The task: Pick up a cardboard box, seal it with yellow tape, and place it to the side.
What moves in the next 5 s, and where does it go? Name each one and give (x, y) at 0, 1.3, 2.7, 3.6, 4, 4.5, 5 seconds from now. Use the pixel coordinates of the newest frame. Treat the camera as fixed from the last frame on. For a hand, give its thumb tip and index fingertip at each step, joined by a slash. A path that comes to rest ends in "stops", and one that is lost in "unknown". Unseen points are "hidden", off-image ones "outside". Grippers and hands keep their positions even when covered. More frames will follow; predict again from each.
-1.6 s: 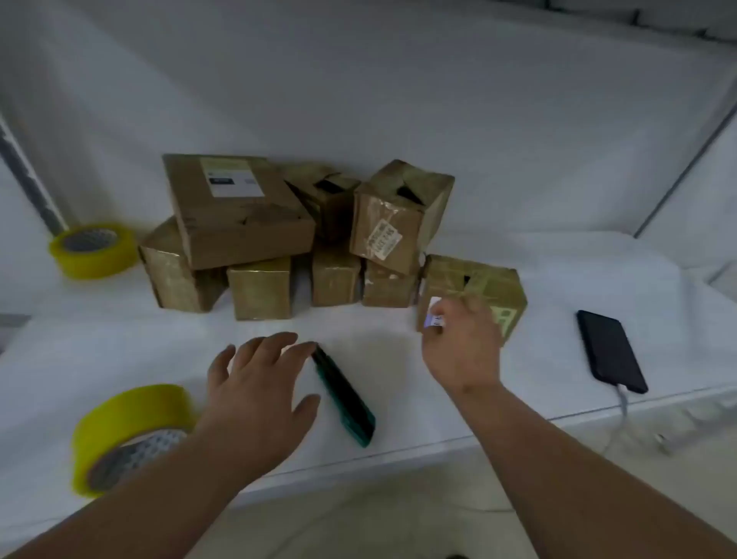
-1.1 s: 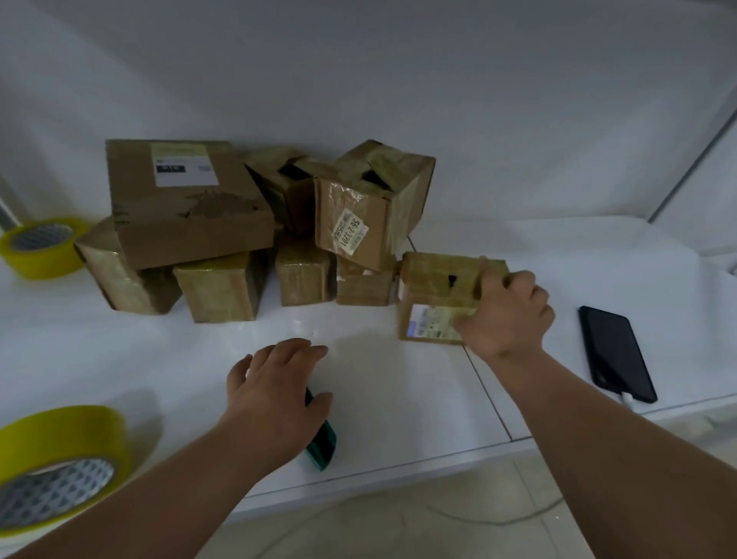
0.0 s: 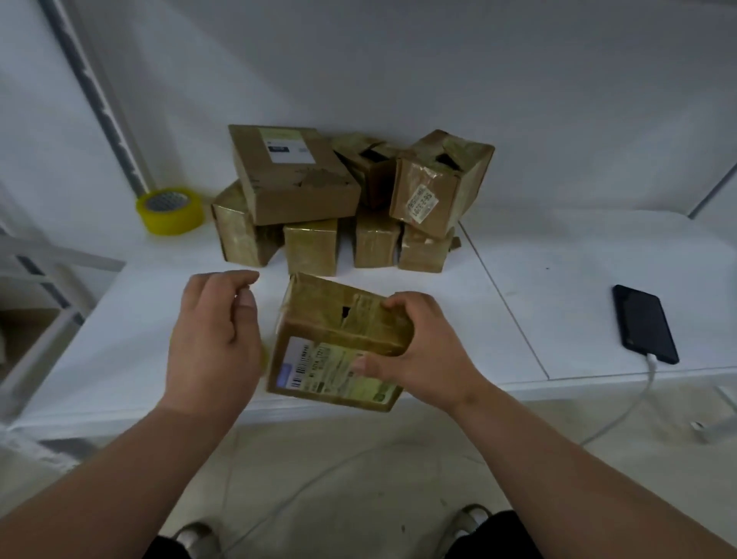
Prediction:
small cardboard box with yellowish shipping label: (340, 342) (366, 340) (358, 352) (347, 332) stops
yellow tape roll: (218, 354) (218, 354) (218, 354) (226, 352) (216, 354) (195, 351) (179, 290)
left hand: (238, 292)/(248, 275) (349, 350)/(345, 324) (335, 364)/(341, 323) (219, 361)/(199, 316) (209, 363)/(189, 322) (193, 353)/(166, 322) (140, 305)/(146, 294)
right hand: (351, 365)/(381, 300) (377, 388)/(371, 335) (378, 373)/(383, 312) (300, 362)/(290, 331) (298, 353)/(291, 331) (304, 358)/(293, 343) (279, 348)/(276, 335)

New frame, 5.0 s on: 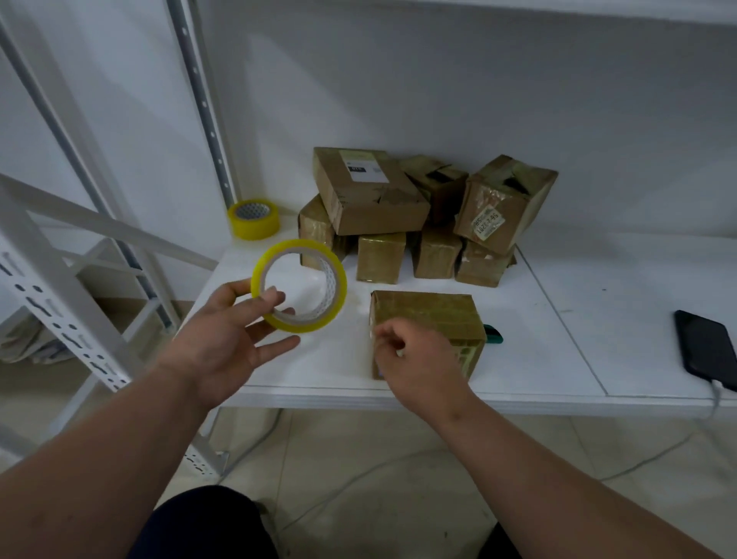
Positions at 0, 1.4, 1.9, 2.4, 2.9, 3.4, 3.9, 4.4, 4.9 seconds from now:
yellow tape roll: (298, 286) (403, 469) (401, 461) (400, 454) (455, 422) (504, 320) (530, 289) (542, 299) (549, 311)
left hand: (276, 295)/(272, 288) (388, 367)/(397, 353) (401, 361)/(409, 342) (368, 285)/(362, 278) (331, 286)/(326, 275) (341, 279)/(335, 275) (350, 281)/(340, 277) (331, 292)/(320, 288) (351, 304)/(338, 306)
right hand: (374, 340)/(368, 329) (388, 428)/(380, 421) (387, 431)/(380, 416) (388, 454)/(389, 434) (461, 417)/(441, 389) (553, 342)/(491, 320) (569, 244)/(556, 283) (534, 261)/(527, 281) (522, 274)/(530, 289)

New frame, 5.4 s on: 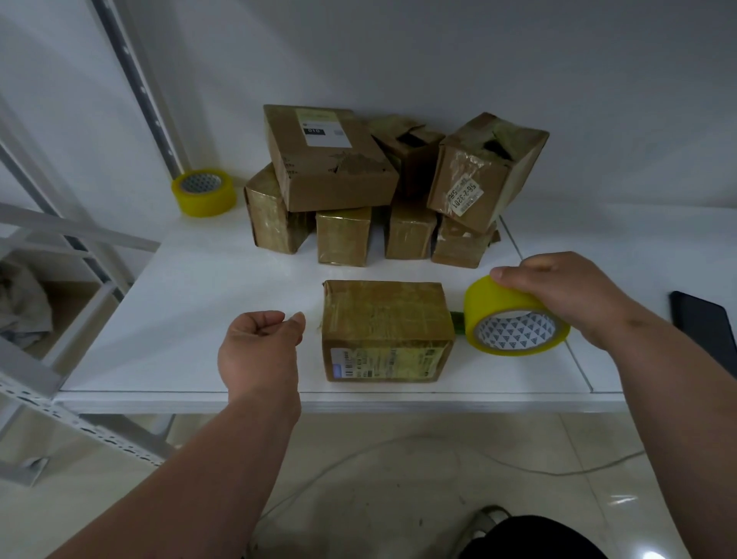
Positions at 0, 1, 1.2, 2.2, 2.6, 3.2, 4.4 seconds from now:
small cardboard box with yellowish shipping label: (386, 331) (386, 331) (386, 331) (378, 321) (327, 333) (317, 323) (325, 330)
yellow tape roll: (516, 315) (480, 345) (506, 333) (482, 323) (373, 274) (394, 283) (385, 274)
left hand: (297, 312)/(281, 315) (388, 347)/(386, 288) (386, 353)/(387, 290) (349, 325)/(344, 279) (354, 343)/(358, 221) (305, 351)/(293, 238) (279, 356)/(271, 275)
right hand: (488, 267)/(509, 290) (478, 302)/(461, 295) (413, 330)/(406, 280) (468, 307)/(478, 268) (365, 270)/(357, 204) (384, 230)/(378, 235) (393, 224)/(381, 242)

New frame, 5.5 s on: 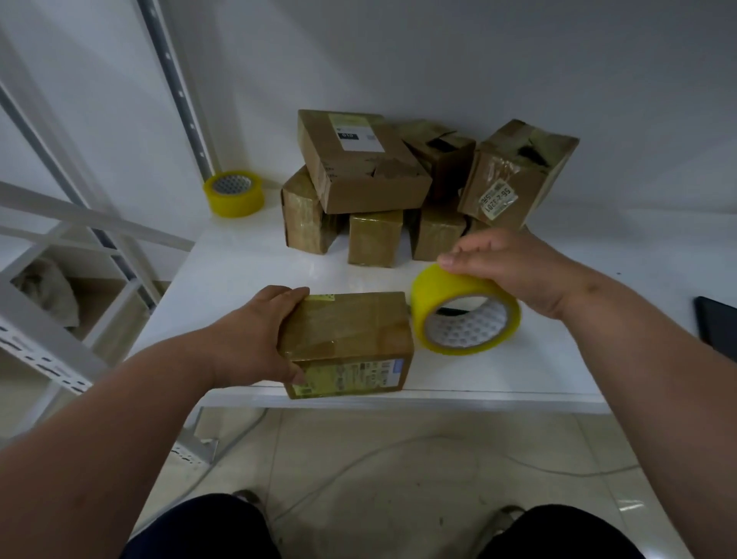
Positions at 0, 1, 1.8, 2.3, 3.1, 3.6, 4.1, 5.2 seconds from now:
small cardboard box with yellowish shipping label: (347, 342) (352, 331) (341, 327) (340, 325) (334, 343) (316, 356) (324, 338) (333, 334)
yellow tape roll: (464, 309) (445, 324) (421, 264) (431, 335) (339, 280) (323, 304) (437, 330) (446, 334)
left hand: (310, 378)/(312, 284) (359, 364)/(340, 269) (339, 346)/(314, 258) (334, 347)/(313, 256) (296, 357)/(306, 255) (279, 373)/(276, 283) (286, 370)/(283, 277) (324, 346)/(310, 280)
right hand: (427, 260)/(454, 281) (472, 311)/(442, 299) (415, 215)/(420, 234) (422, 301)/(434, 318) (337, 235)/(339, 254) (330, 270)/(333, 283) (416, 302)/(417, 307) (370, 364)/(371, 290)

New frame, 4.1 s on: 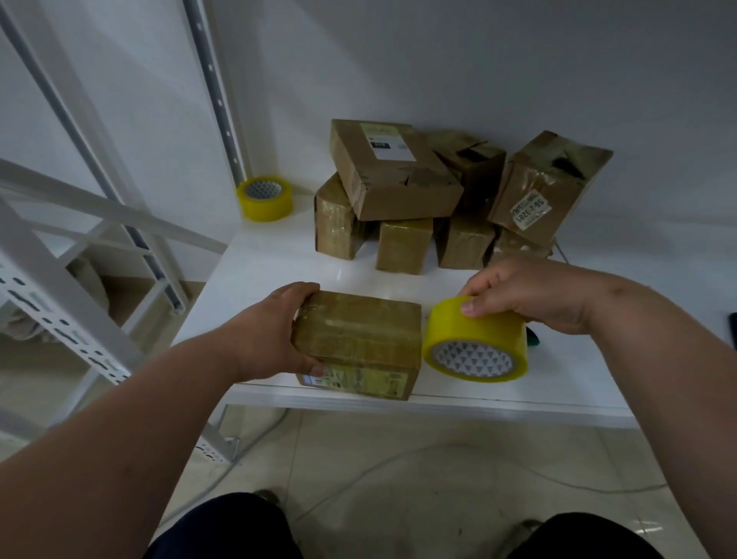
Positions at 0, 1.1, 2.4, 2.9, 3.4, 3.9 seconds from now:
small cardboard box with yellowish shipping label: (359, 343) (371, 340) (378, 337) (354, 315) (349, 285) (345, 274)
yellow tape roll: (476, 340) (483, 343) (413, 269) (454, 303) (415, 315) (390, 319)
left hand: (324, 374)/(320, 282) (362, 351)/(348, 287) (377, 345)/(373, 254) (342, 332)/(336, 244) (324, 309)/(330, 252) (352, 312)/(325, 231)
right hand: (455, 311)/(456, 317) (405, 371)/(407, 298) (428, 291)/(423, 258) (467, 309)/(457, 282) (435, 325)/(415, 294) (403, 315)/(397, 317)

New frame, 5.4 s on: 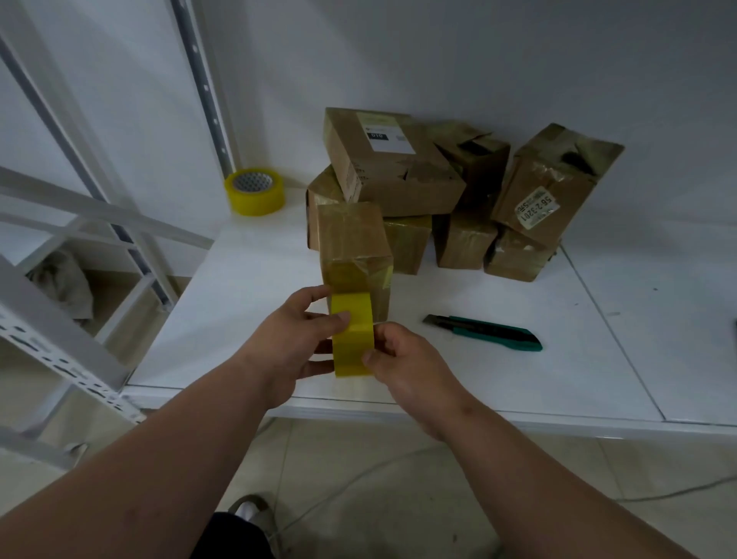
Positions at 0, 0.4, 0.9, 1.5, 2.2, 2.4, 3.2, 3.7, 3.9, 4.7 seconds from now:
yellow tape roll: (352, 334) (352, 341) (351, 343) (352, 345) (354, 336) (352, 335) (331, 344) (318, 342) (330, 350) (362, 380)
green and black utility knife: (484, 332) (481, 330) (467, 339) (388, 290) (377, 275) (379, 274) (397, 272) (420, 271) (427, 280) (483, 342)
left hand: (351, 311)/(341, 288) (349, 314)/(337, 287) (346, 316)/(335, 287) (348, 317)/(335, 287) (349, 310)/(336, 286) (345, 310)/(336, 287) (335, 308)/(345, 291) (320, 306)/(328, 292) (333, 314)/(341, 299) (366, 348)/(373, 327)
right hand: (361, 345)/(352, 333) (463, 347)/(470, 311) (488, 358)/(495, 339) (421, 299)/(386, 265) (407, 282)/(373, 244) (407, 277)/(380, 251) (427, 265)/(397, 255) (444, 264)/(417, 256) (450, 277)/(419, 264) (505, 346)/(515, 329)

